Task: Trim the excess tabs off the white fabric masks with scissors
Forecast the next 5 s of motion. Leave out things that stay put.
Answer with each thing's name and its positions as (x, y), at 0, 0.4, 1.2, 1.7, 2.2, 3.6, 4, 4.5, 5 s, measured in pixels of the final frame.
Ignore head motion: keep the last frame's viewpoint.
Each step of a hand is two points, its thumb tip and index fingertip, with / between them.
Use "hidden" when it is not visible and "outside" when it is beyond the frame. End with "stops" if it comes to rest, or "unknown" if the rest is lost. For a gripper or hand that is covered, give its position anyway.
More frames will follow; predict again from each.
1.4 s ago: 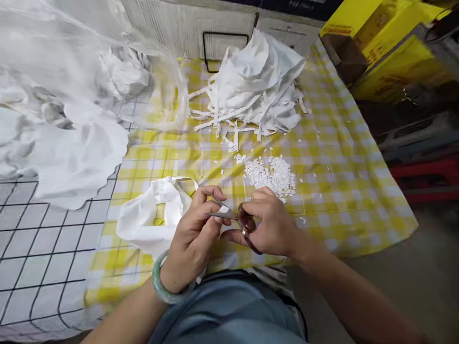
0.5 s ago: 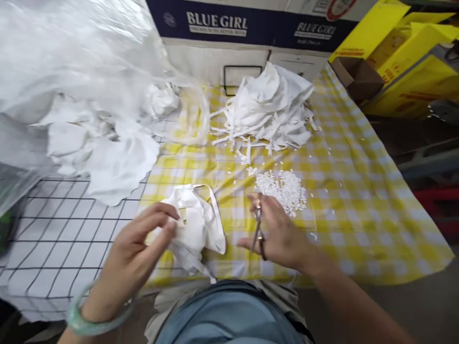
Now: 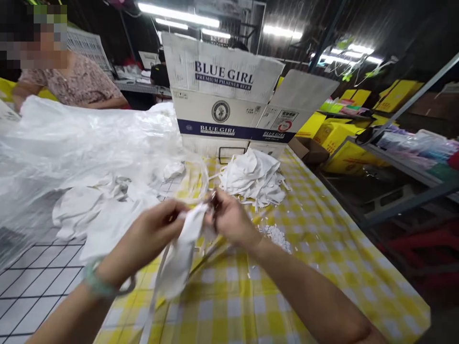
metal scissors: (214, 203) (267, 143) (197, 261) (192, 249) hidden (240, 290) (239, 287) (240, 286) (259, 272)
white fabric mask: (183, 248) (250, 169) (243, 170) (243, 170) (243, 170) hidden hidden hidden hidden
white fabric mask: (109, 226) (109, 226) (157, 219) (154, 212) (189, 327) outside outside outside (224, 336)
left hand: (193, 217)/(194, 217) (219, 197)/(220, 192) (142, 248)/(149, 243) (154, 239)/(153, 250) outside (226, 277)/(234, 295) (228, 277)/(236, 293) (231, 277)/(240, 291) (251, 260)/(254, 278)
right hand: (204, 214)/(206, 206) (257, 153)/(266, 152) (178, 282)/(193, 271) (165, 275)/(186, 249) unknown

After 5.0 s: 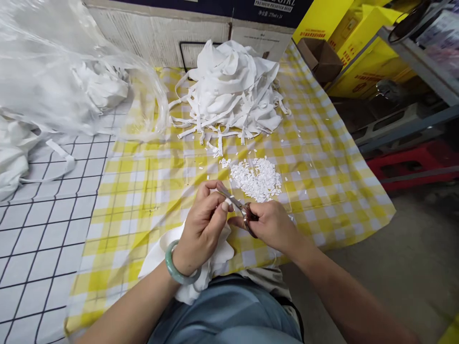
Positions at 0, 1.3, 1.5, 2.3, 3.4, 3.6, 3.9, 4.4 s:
metal scissors: (242, 207) (121, 247) (93, 219) (140, 204) (191, 229) (190, 229) (190, 230) (201, 225)
white fabric mask: (204, 263) (195, 256) (178, 257) (174, 261) (184, 268) (185, 268) (185, 268) (193, 266)
left hand: (228, 201)/(232, 218) (149, 269)/(147, 277) (114, 282)/(129, 278) (16, 334)/(61, 324) (160, 225)/(166, 234) (161, 226)/(167, 234) (163, 228)/(168, 233) (177, 221)/(182, 236)
right hand: (232, 218)/(254, 226) (134, 253)/(139, 249) (64, 271)/(101, 244) (120, 241)/(133, 226) (180, 262)/(208, 247) (180, 260)/(209, 245) (180, 260)/(209, 245) (191, 250)/(221, 244)

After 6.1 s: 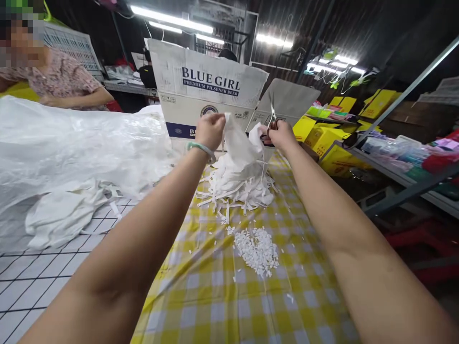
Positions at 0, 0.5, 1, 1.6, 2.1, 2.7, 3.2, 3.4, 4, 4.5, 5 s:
metal scissors: (273, 117) (184, 218) (192, 230) (200, 294) (206, 258) (152, 273) (182, 270) (167, 317) outside (186, 292) (200, 285)
white fabric mask: (240, 148) (231, 173) (231, 173) (231, 173) hidden hidden hidden hidden hidden hidden hidden
white fabric mask: (61, 215) (61, 215) (64, 216) (177, 264) (180, 279) (135, 322) (143, 316) (121, 338) (138, 311) (146, 335) (170, 314)
left hand: (227, 120)/(230, 120) (185, 218)/(187, 212) (85, 231)/(87, 227) (193, 307)/(198, 272) (153, 253)/(154, 259) (117, 321)/(131, 328) (126, 318)/(136, 336) (113, 298)/(119, 321) (98, 293)/(96, 321) (182, 297)/(178, 329) (181, 266)/(189, 283)
right hand: (257, 132)/(265, 131) (180, 233)/(183, 235) (177, 243)/(192, 243) (191, 307)/(197, 310) (189, 275)/(195, 262) (142, 277)/(141, 281) (166, 283)/(166, 283) (149, 309)/(162, 303) (144, 329)/(146, 339) (168, 341)/(182, 316) (179, 300)/(194, 291)

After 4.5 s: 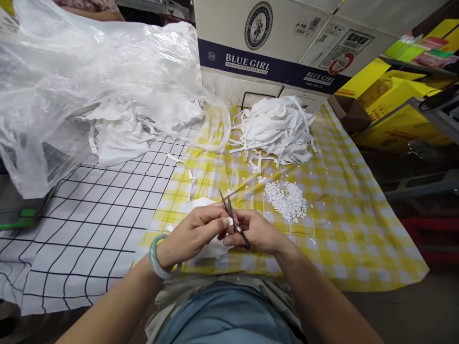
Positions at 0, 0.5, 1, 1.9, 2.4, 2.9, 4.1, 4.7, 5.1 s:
metal scissors: (231, 215) (240, 213) (257, 207) (254, 218) (254, 217) (267, 219) (215, 187) (216, 196) (247, 211)
white fabric mask: (208, 234) (227, 225) (237, 224) (222, 209) (226, 206) (235, 208) (203, 228) (205, 235) (235, 229)
left hand: (231, 217)/(228, 237) (229, 194)/(237, 208) (240, 199)/(248, 213) (246, 206)/(250, 220) (251, 206)/(257, 220) (265, 205)/(266, 219) (184, 208)/(191, 214) (206, 201)/(210, 217) (232, 201)/(242, 207)
right hand: (221, 243)/(227, 230) (224, 220)/(233, 217) (235, 210)/(239, 213) (244, 230)/(264, 229) (244, 228)/(265, 229) (259, 222)/(278, 234) (200, 209)/(202, 200) (197, 215)/(204, 212) (232, 223)/(246, 215)

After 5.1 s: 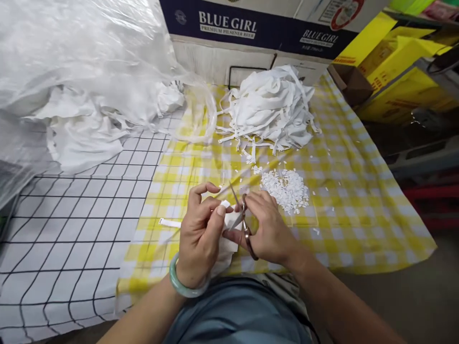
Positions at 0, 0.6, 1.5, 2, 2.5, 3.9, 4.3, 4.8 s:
metal scissors: (242, 212) (244, 219) (245, 218) (254, 218) (268, 225) (232, 180) (223, 207) (208, 183)
white fabric mask: (225, 244) (232, 240) (234, 240) (241, 238) (216, 241) (267, 97) stops
white fabric mask: (85, 143) (85, 143) (85, 143) (85, 143) (85, 143) (121, 157) (196, 221) (191, 213)
left hand: (221, 205)/(233, 211) (232, 212)/(244, 220) (236, 212)/(247, 221) (246, 209)/(257, 222) (198, 215)/(204, 222) (138, 177)/(137, 182) (169, 205)/(176, 198) (183, 154)/(186, 158)
right hand: (224, 229)/(241, 216) (234, 234)/(255, 230) (245, 230)/(258, 233) (252, 226)/(267, 238) (248, 236)/(258, 208) (221, 193)/(228, 177) (214, 217)/(219, 204) (189, 191)/(205, 179)

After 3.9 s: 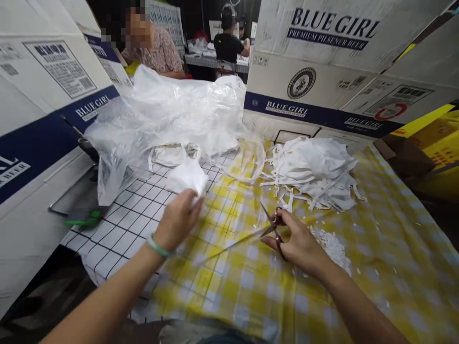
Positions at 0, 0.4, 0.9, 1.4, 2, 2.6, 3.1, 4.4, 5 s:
metal scissors: (274, 226) (259, 249) (252, 222) (267, 216) (268, 248) (289, 278) (290, 277) (273, 257) (259, 229)
white fabric mask: (186, 179) (222, 256) (223, 246) (250, 268) (250, 283) (240, 269) (240, 268) (243, 286) (242, 279)
left hand: (203, 201)/(200, 204) (218, 231)/(224, 227) (239, 192)/(240, 196) (228, 261)/(236, 282) (252, 251)/(260, 272) (282, 265)/(292, 286) (284, 268)/(297, 287) (255, 239)/(257, 244) (242, 270)/(248, 285)
right hand: (263, 235)/(270, 221) (250, 257)/(255, 245) (237, 224)/(249, 217) (255, 249)/(254, 232) (247, 253)/(253, 250) (277, 297)/(301, 299) (278, 293)/(306, 303) (266, 262)/(273, 254) (241, 250)/(246, 237)

